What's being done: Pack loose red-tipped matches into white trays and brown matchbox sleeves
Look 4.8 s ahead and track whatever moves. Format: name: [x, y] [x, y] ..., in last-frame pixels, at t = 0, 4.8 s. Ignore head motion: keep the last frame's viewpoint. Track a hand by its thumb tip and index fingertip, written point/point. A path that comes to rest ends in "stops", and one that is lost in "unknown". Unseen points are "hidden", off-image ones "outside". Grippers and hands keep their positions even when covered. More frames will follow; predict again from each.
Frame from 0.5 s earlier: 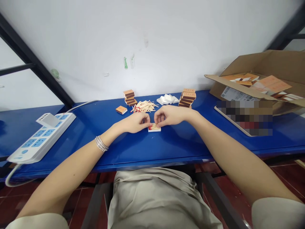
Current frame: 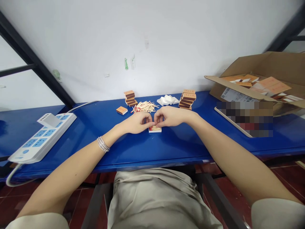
right hand: [158, 127]/[157, 126] [266, 131]/[268, 123]

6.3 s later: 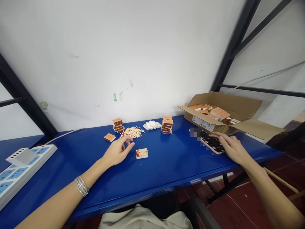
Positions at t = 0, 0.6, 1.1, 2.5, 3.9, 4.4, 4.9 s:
right hand: [218, 138]/[210, 136] [212, 136]/[205, 132] [215, 136]/[206, 136] unknown

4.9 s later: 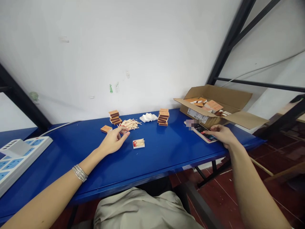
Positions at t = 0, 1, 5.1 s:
left hand: [130, 134]/[129, 132] [130, 135]/[129, 133] [123, 128]/[118, 135]

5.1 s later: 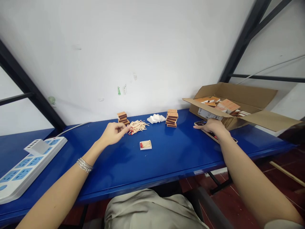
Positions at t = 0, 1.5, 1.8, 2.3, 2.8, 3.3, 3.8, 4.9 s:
white tray of red-tipped matches: [145, 145] [145, 145] [145, 145] [145, 145] [146, 145] [144, 148] [142, 145] [137, 141]
brown matchbox sleeve: hidden hidden [115, 130] [120, 132] [124, 134] [123, 136] [123, 136] [125, 137]
left hand: [131, 129]/[126, 135] [129, 130]/[126, 134] [120, 130]/[115, 125] [125, 134]/[120, 128] [130, 137]/[126, 130] [145, 153]/[144, 142] [143, 152]/[145, 136] [135, 147]/[131, 131]

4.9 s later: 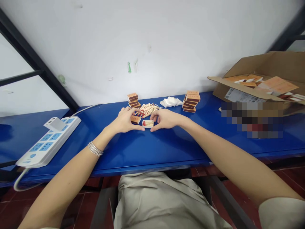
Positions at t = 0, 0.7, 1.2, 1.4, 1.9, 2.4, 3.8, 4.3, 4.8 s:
brown matchbox sleeve: [135, 119] [134, 119] [136, 121] [136, 120] [137, 119] [138, 121] [146, 120] [178, 114] [185, 115]
left hand: [145, 130]/[141, 113] [138, 128]/[138, 116] [138, 126]/[138, 118] [139, 126]/[138, 118] [140, 125]/[139, 117] [140, 126]/[139, 117] [147, 126]/[147, 116] stops
right hand: [151, 130]/[152, 122] [152, 129]/[153, 123] [153, 127]/[152, 120] [152, 125]/[152, 118] [153, 126]/[152, 117] [153, 125]/[151, 118] [149, 128]/[147, 121] [183, 121]/[182, 115] unknown

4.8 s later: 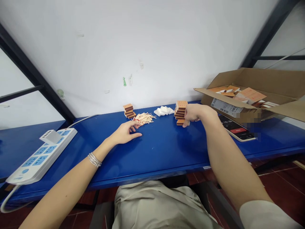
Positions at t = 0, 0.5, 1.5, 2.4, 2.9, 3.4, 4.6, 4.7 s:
brown matchbox sleeve: [178, 123] [184, 123] [182, 121] stops
left hand: [142, 135]/[141, 127] [142, 135]/[141, 127] [142, 135]/[141, 128] [142, 135]/[141, 128] [142, 136]/[141, 131] [142, 135]/[141, 131] [127, 134]/[128, 136] [127, 134]/[128, 136]

